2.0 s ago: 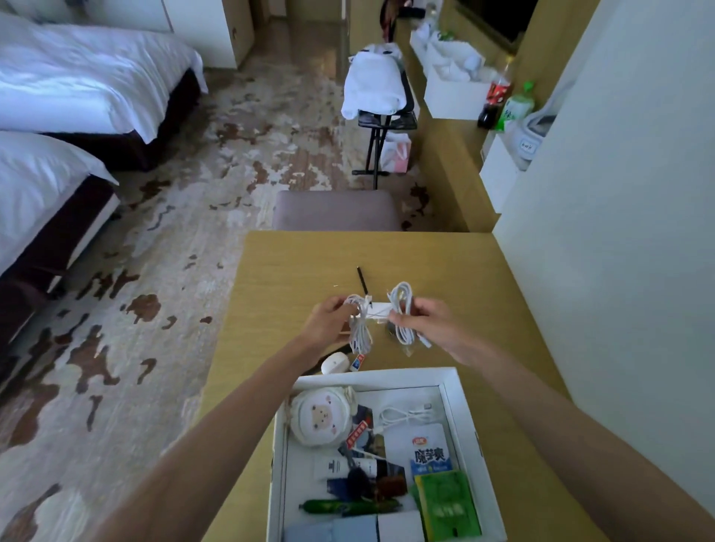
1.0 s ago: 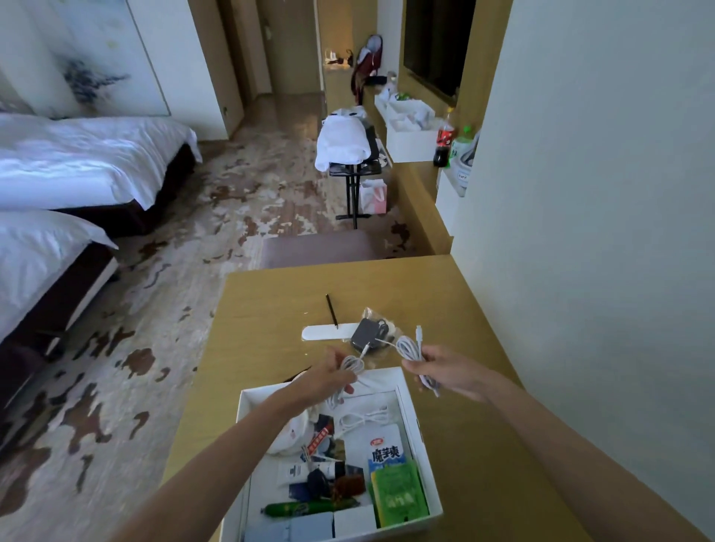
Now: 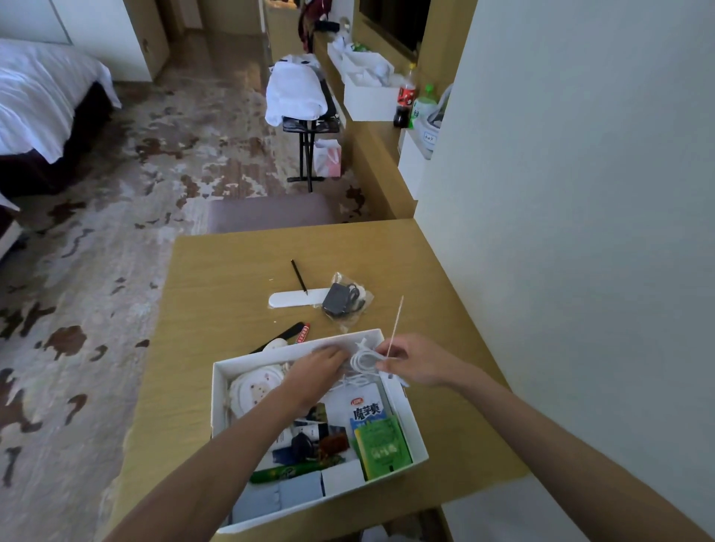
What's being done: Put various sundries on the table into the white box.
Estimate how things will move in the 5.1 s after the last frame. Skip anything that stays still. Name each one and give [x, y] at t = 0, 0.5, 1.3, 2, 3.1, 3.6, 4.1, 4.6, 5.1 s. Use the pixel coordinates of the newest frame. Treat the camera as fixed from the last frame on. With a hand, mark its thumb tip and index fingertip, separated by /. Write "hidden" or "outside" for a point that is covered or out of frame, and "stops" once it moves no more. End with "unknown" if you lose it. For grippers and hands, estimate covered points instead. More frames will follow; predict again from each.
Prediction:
coiled white cable: [369, 359] [328, 387] [351, 411] stops
small white oval case: [275, 345] [275, 345] [275, 345] [273, 346] [228, 330] [272, 420] [270, 454] [264, 454] [264, 454]
red and blue candy stick: [303, 333] [303, 333] [303, 333] [299, 340] [287, 321] [328, 384] [310, 399] [320, 406] [320, 406]
left hand: [345, 367]/[349, 350] [285, 366]/[298, 359] [267, 326]/[279, 326] [269, 349]/[278, 328] [239, 331]/[225, 327] [280, 423]/[267, 414] [277, 439]/[272, 424] [234, 348]/[243, 347] [260, 336]/[256, 328]
right hand: [374, 365]/[367, 359] [345, 391]/[348, 390] [329, 320]/[333, 326] [309, 330]/[302, 333] [275, 326]/[278, 330] [325, 393]/[328, 397] [319, 406]/[310, 405] [307, 330]/[300, 332] [311, 286]/[308, 287]

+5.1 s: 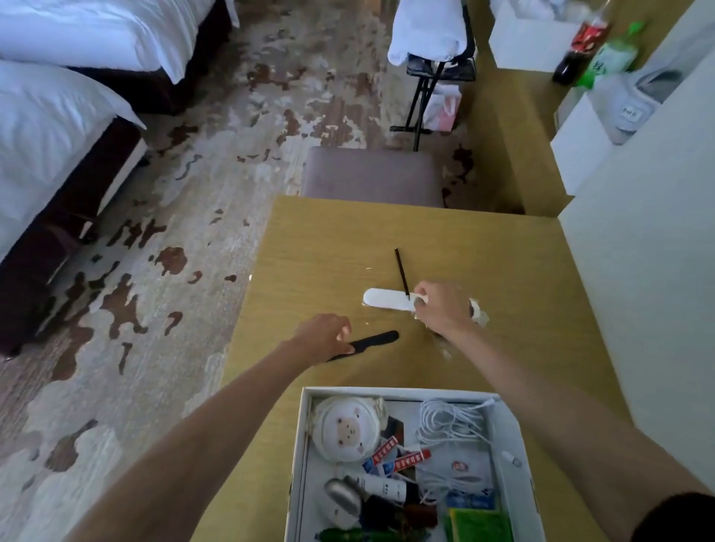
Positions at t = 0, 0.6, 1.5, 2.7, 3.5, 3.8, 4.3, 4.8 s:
flat black comb: [366, 343] [365, 344] [348, 414] [396, 465] [378, 462] stops
thin black pen: [402, 273] [400, 258] [410, 450] [368, 532] stops
dark power adapter in plastic bag: [474, 315] [474, 315] [474, 315] [474, 315] [449, 321] [442, 315] [470, 308] [487, 345]
long flat white case: [393, 300] [393, 300] [393, 300] [393, 300] [393, 300] [393, 300] [415, 302] [432, 292]
left hand: [353, 347]/[348, 333] [345, 352]/[341, 340] [320, 449]/[322, 457] [372, 466]/[373, 454] [359, 336]/[372, 330] [364, 322]/[371, 313] [412, 313]/[411, 290] [398, 326]/[392, 294]
right hand: [419, 297]/[415, 296] [408, 273]/[408, 285] [445, 470]/[439, 471] [439, 490]/[432, 484] [454, 329]/[458, 316] [419, 339]/[454, 284] [449, 325]/[483, 285] [463, 371]/[474, 298]

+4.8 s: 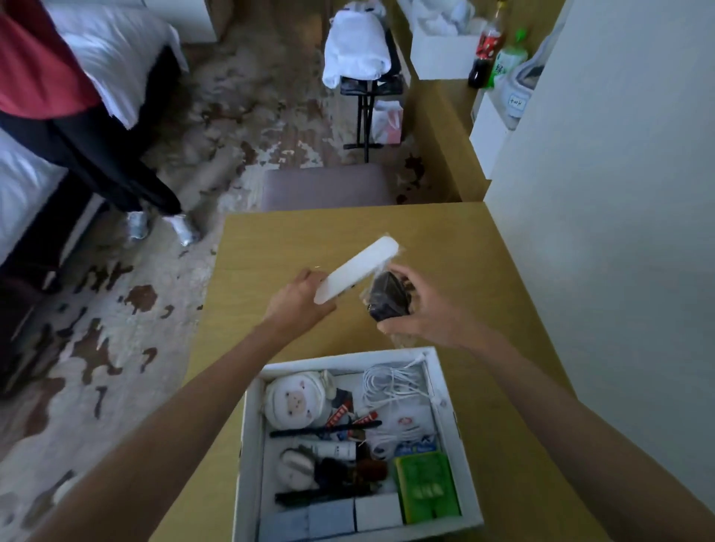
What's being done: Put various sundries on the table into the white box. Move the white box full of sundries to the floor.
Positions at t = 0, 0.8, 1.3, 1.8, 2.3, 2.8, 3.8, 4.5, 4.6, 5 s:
white cardboard box: [352, 449] [352, 449] [352, 449] [352, 449] [352, 449] [352, 449] [357, 408] [233, 408] [199, 427] outside
dark power adapter in plastic bag: [389, 296] [409, 466] [409, 471] outside stops
long flat white case: [356, 269] [347, 394] [363, 433] [370, 475] [350, 512] outside stops
left hand: [332, 304]/[326, 278] [325, 448]/[316, 405] [327, 471]/[327, 419] [329, 512]/[339, 454] [317, 517]/[337, 481] [256, 415]/[226, 372] [260, 412]/[262, 376] [103, 493]/[53, 440] outside outside
right hand: [378, 324]/[386, 266] [429, 512]/[385, 435] [418, 500]/[383, 440] [414, 473]/[400, 426] [405, 491]/[406, 487] [432, 397]/[455, 363] [442, 384]/[447, 411] [309, 329]/[324, 352] [272, 341]/[289, 360] [62, 418]/[94, 429]

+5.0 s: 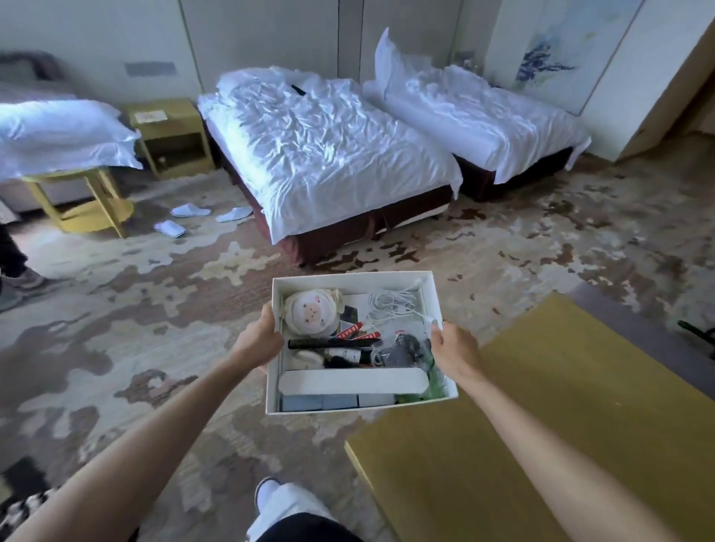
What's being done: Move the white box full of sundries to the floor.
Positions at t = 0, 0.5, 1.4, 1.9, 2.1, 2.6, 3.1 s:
white cardboard box: [359, 342] [253, 278] outside outside outside outside outside
left hand: [275, 333]/[275, 302] [185, 278]/[184, 264] outside outside outside outside outside
right hand: [435, 324]/[439, 345] [311, 258]/[311, 268] [9, 240]/[34, 246] outside outside outside outside

